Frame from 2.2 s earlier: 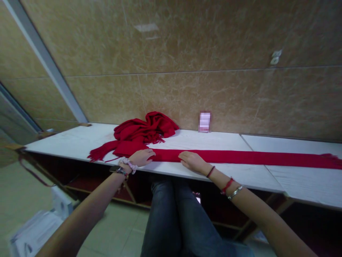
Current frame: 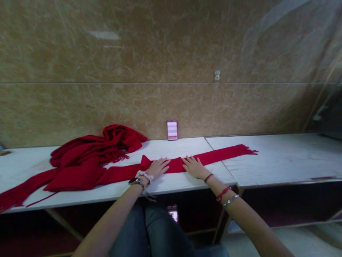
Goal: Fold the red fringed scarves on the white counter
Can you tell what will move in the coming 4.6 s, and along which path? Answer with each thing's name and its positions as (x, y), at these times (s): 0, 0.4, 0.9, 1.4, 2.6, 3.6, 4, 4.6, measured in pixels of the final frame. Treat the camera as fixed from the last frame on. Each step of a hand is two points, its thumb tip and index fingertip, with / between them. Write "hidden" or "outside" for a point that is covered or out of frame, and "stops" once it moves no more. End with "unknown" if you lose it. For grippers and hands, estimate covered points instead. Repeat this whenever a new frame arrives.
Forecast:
red fringed scarf, long narrow strip: (145, 168) (145, 168) (145, 168) (145, 168) (151, 166) (164, 165) (162, 168) (163, 171)
left hand: (167, 168)/(170, 161) (144, 168)/(149, 166) (170, 164)/(173, 159) (184, 158)/(183, 152) (195, 148)/(195, 144) (198, 137)/(201, 132) (186, 133)/(188, 130) (197, 136)/(201, 127)
right hand: (184, 167)/(182, 160) (194, 162)/(193, 156) (198, 161)/(197, 155) (200, 159)/(199, 155) (198, 153)/(199, 147) (200, 140)/(193, 139) (200, 138)/(197, 141) (204, 150)/(203, 134)

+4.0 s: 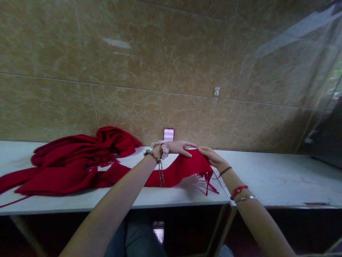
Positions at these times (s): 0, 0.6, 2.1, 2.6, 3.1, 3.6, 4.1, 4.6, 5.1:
red fringed scarf, long narrow strip: (152, 178) (152, 182) (156, 184) (157, 182) (141, 180) (138, 179) (150, 177) (132, 177) (132, 177)
left hand: (182, 143)/(184, 140) (193, 148)/(197, 138) (191, 141)/(192, 134) (192, 137)/(193, 129) (198, 154)/(198, 145) (191, 158)/(192, 159) (199, 174)/(197, 163) (197, 179)/(200, 173) (178, 176)/(182, 170)
right hand: (196, 149)/(192, 152) (199, 162)/(199, 146) (205, 148)/(196, 140) (201, 140)/(197, 129) (199, 136)/(197, 135) (210, 147)/(209, 148) (225, 169)/(225, 172) (214, 169)/(211, 163) (215, 173)/(210, 167)

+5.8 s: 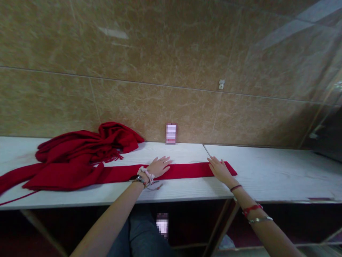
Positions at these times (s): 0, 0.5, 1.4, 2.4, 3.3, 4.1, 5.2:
red fringed scarf, long narrow strip: (134, 172) (134, 172) (136, 171) (143, 172) (151, 170) (150, 175) (142, 175)
left hand: (169, 167)/(173, 162) (172, 170)/(175, 164) (174, 177)/(177, 170) unknown
right hand: (210, 165)/(206, 159) (195, 168)/(192, 163) (188, 176)/(181, 170) (190, 167)/(187, 167) (203, 151)/(205, 146) (213, 150)/(212, 152) (205, 161)/(204, 161)

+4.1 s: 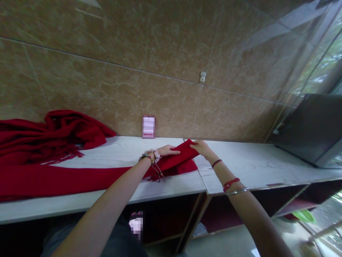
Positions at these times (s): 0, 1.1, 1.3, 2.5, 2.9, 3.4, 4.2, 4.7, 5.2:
red fringed scarf, long narrow strip: (112, 178) (104, 178) (104, 178) (109, 174) (106, 172) (100, 171) (110, 174) stops
left hand: (181, 153)/(180, 155) (171, 173)/(174, 162) (171, 177)/(175, 165) (159, 171)/(163, 163) (135, 171)/(144, 167) (130, 176)/(137, 169) (149, 168)/(153, 170) (140, 172)/(155, 168) (139, 173)/(155, 170)
right hand: (190, 146)/(189, 149) (183, 158)/(182, 158) (183, 158)/(182, 156) (193, 160)/(186, 156) (185, 165)/(180, 160) (182, 170)/(179, 165) (189, 164)/(184, 164) (189, 167)/(182, 165) (189, 167)/(181, 164)

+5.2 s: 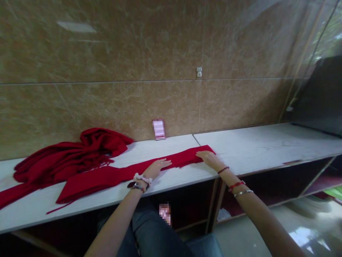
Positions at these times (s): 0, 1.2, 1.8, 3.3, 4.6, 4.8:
left hand: (159, 168)/(172, 164) (162, 170)/(165, 163) (163, 170)/(163, 163) (161, 167)/(167, 163) (155, 166)/(158, 164) (155, 165)/(157, 164)
right hand: (201, 157)/(194, 156) (203, 152)/(199, 148) (196, 155)/(192, 152) unknown

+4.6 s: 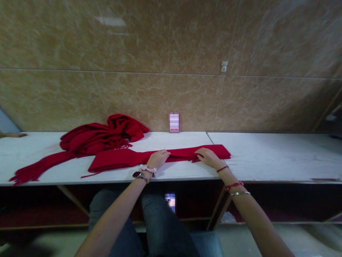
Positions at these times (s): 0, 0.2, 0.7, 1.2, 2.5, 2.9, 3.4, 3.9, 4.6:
left hand: (168, 156)/(170, 155) (168, 155)/(170, 154) (167, 156)/(170, 155) (166, 158)/(172, 158) (170, 161)/(176, 162) (176, 157)/(179, 158) (182, 160)/(185, 154) (183, 159)/(184, 153) (171, 162)/(173, 154)
right hand: (198, 156)/(194, 154) (196, 158)/(194, 154) (199, 155)/(194, 154) (202, 153)/(198, 156) (202, 157)/(198, 158) (194, 159)/(190, 157) (193, 163)/(188, 160) (188, 155)/(185, 151) (180, 163)/(176, 157)

